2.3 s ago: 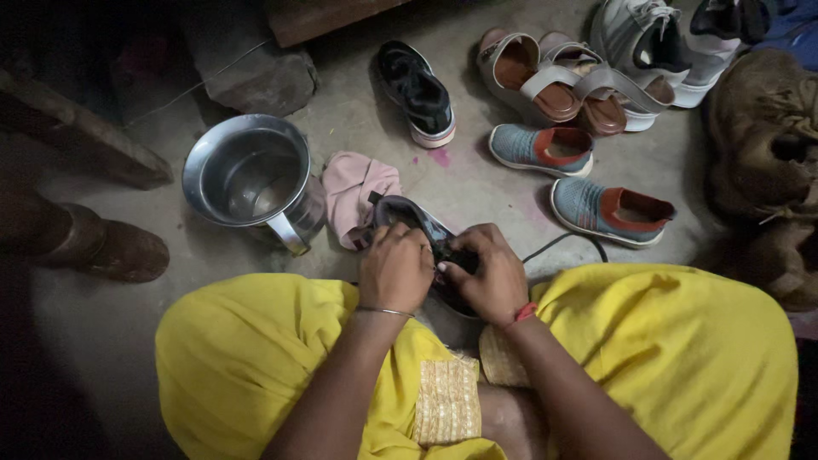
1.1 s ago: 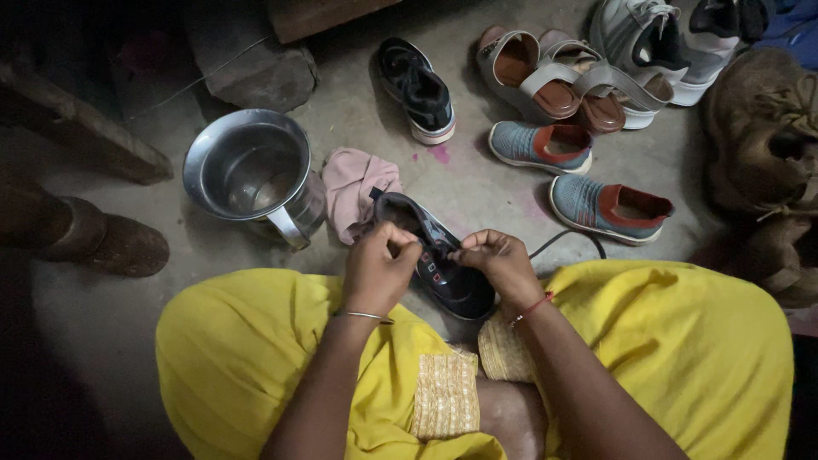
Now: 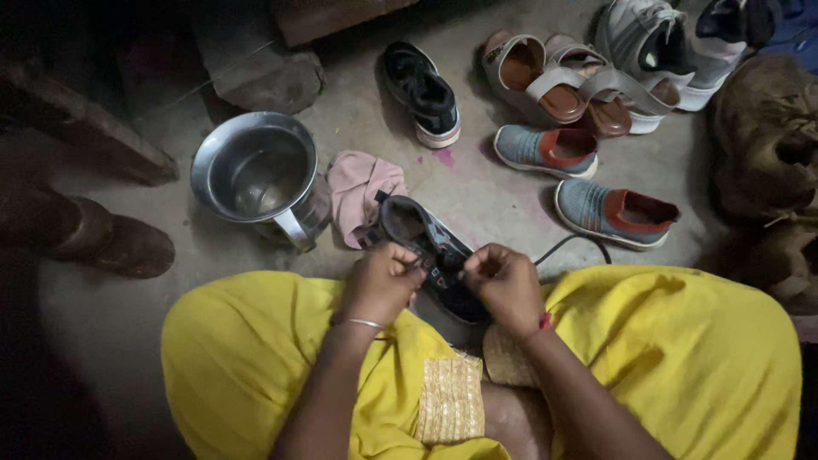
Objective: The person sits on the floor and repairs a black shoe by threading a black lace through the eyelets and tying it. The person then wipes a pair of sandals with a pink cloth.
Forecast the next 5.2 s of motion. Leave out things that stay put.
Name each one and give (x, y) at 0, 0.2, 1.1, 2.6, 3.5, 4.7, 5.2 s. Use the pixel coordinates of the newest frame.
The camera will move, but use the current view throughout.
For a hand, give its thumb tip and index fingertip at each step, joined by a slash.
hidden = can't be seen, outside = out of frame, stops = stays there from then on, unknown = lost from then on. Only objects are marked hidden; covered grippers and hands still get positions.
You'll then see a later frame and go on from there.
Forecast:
black sneaker: (437, 258) (437, 250) (437, 250) (433, 255) (434, 256) (433, 250) (446, 244)
black shoelace: (552, 248) (537, 261) (503, 232) (547, 249) (548, 247) (337, 211) (554, 247)
left hand: (422, 273)/(415, 263) (419, 257)/(422, 239) (438, 275)/(442, 269) (431, 248)/(427, 241) (431, 247)/(428, 244) (335, 246)/(308, 214) (454, 240)/(435, 241)
right hand: (466, 274)/(467, 270) (431, 311)/(427, 279) (552, 213)/(546, 205) (463, 250)/(443, 229) (447, 248)/(451, 210) (469, 227)/(462, 213) (450, 260)/(455, 233)

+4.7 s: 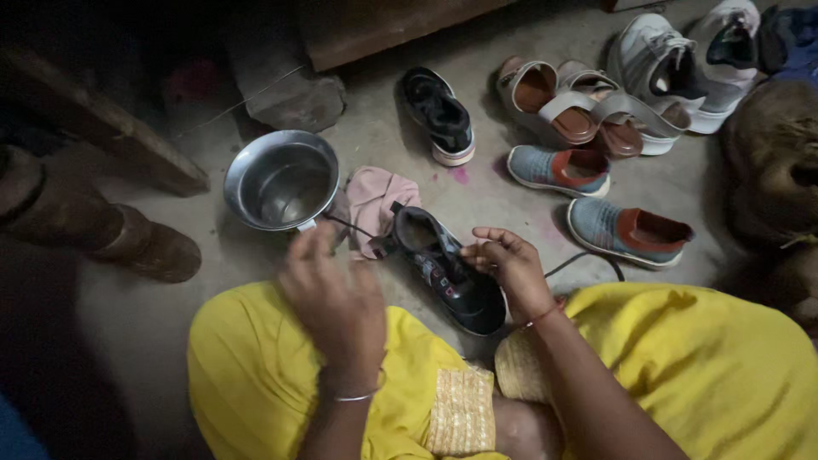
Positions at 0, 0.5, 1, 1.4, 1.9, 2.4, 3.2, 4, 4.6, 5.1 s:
black sneaker: (447, 268) (460, 263) (454, 264) (448, 262) (433, 261) (433, 261) (429, 268) (428, 279) stops
black shoelace: (358, 230) (566, 266) (564, 265) (561, 265) (551, 272) (545, 274) (433, 257) (428, 269) stops
left hand: (355, 262)/(332, 232) (468, 259)/(449, 260) (431, 254)/(431, 226) (427, 263)/(421, 239) (437, 298)/(433, 280) (437, 290)/(434, 281) (417, 266)/(426, 250) (418, 270)/(424, 262) (417, 270)/(421, 261) (412, 270)/(414, 256)
right hand: (483, 246)/(476, 233) (464, 279)/(469, 253) (461, 282)/(465, 254) (460, 283)/(464, 252) (446, 299)/(446, 264) (470, 309)/(469, 260) (451, 260)/(446, 249) (440, 272)/(431, 264) (439, 269)/(435, 262) (433, 270)/(427, 260)

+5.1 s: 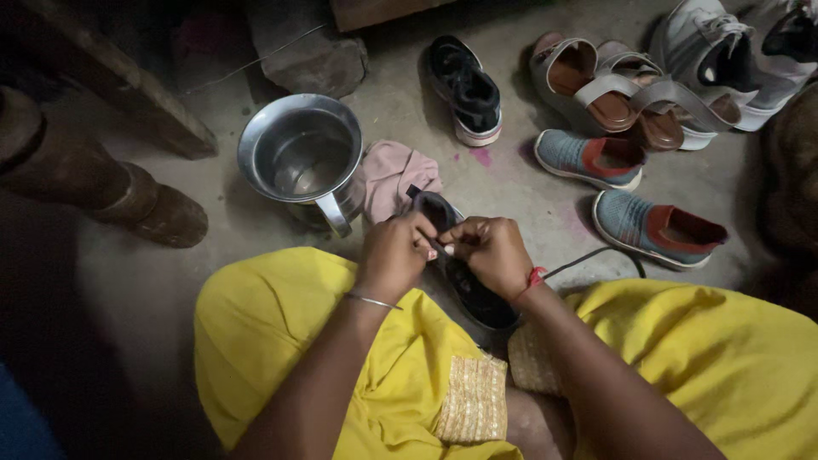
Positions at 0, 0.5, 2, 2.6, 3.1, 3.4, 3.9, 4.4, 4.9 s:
black sneaker: (460, 262) (454, 268) (450, 274) (444, 261) (437, 259) (436, 259) (435, 262) (442, 263) (451, 262)
black shoelace: (441, 247) (441, 255) (435, 257) (426, 264) (373, 253) (416, 257) (403, 248) stops
left hand: (428, 250)/(431, 235) (437, 263)/(430, 258) (434, 261)/(431, 252) (409, 267)/(407, 260) (323, 262)/(318, 243) (429, 262)/(417, 263) (381, 245)/(378, 241) (378, 234)/(371, 241) (370, 226)/(360, 230)
right hand: (450, 251)/(444, 240) (447, 257)/(452, 248) (452, 260)/(454, 230) (443, 265)/(441, 247) (437, 264)/(437, 243) (437, 272)/(431, 238) (446, 274)/(433, 232) (466, 245)/(444, 229) (488, 250)/(455, 225)

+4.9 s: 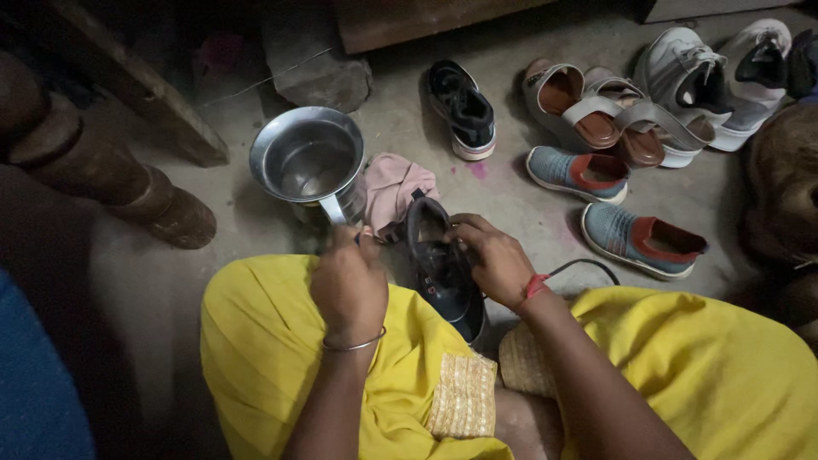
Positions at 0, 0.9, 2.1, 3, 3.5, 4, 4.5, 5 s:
black sneaker: (445, 268) (456, 270) (466, 234) (466, 234) (466, 234) (463, 239) stops
black shoelace: (403, 253) (456, 276) (511, 280) (482, 271) (480, 297) (478, 284) (489, 272) (484, 270)
left hand: (369, 235)/(359, 239) (443, 269)/(438, 264) (509, 261)/(515, 269) (482, 300)/(467, 300) (462, 287)/(453, 285) (454, 266)/(462, 262) stops
right hand: (479, 259)/(449, 235) (459, 303)/(471, 267) (517, 244)/(509, 240) (480, 298)/(473, 263) (490, 319)/(484, 307) (492, 287)/(493, 280) (497, 280)/(501, 275) (494, 279)/(497, 271)

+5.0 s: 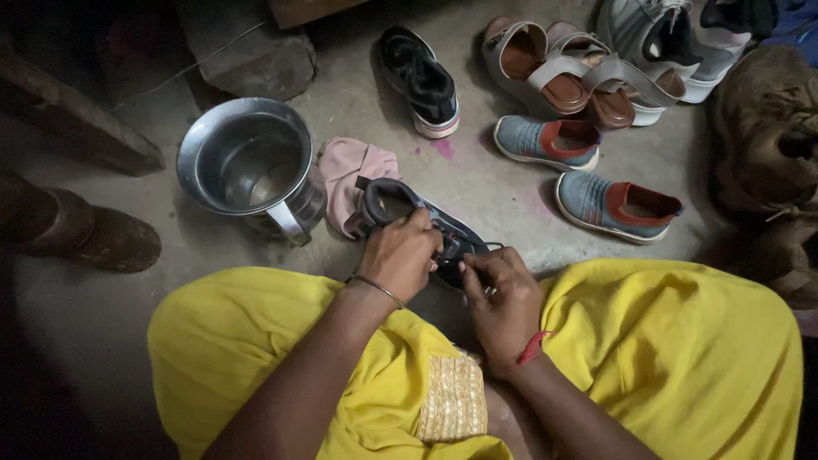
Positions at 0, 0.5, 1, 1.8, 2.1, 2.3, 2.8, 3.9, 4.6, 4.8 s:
black shoelace: (454, 261) (444, 260) (440, 261) (440, 261) (438, 256) (440, 253) (437, 257) (437, 260) (445, 298) (445, 294)
right hand: (465, 270)/(468, 260) (451, 277)/(449, 264) (451, 271)/(449, 261) (439, 273)/(446, 270) (434, 273)/(442, 268) (435, 269)/(445, 267) (437, 268)/(445, 255) (440, 273)/(440, 255) (446, 259)/(438, 253) (454, 261)/(448, 256)

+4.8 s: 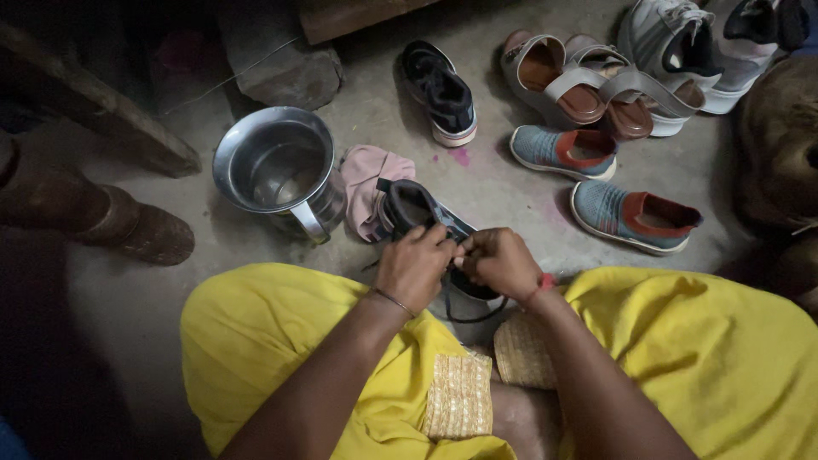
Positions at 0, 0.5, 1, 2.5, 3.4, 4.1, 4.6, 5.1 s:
black sneaker: (441, 235) (443, 231) (456, 242) (452, 233) (456, 242) stops
black shoelace: (455, 296) (461, 288) (523, 229) (497, 251) (505, 235) (518, 219) (479, 238) (495, 219)
left hand: (435, 270)/(447, 255) (439, 266)/(448, 258) (445, 263)/(444, 256) (486, 290)/(472, 303) (432, 257)/(444, 246) (442, 262)/(446, 249) (463, 267)/(450, 253) (460, 266)/(450, 253)
right hand: (465, 264)/(459, 259) (473, 270)/(465, 254) (563, 227)/(559, 225) (501, 282)/(514, 278) (536, 223)/(537, 228) (594, 210)/(598, 201) (488, 249)/(485, 232) (514, 222)/(515, 206)

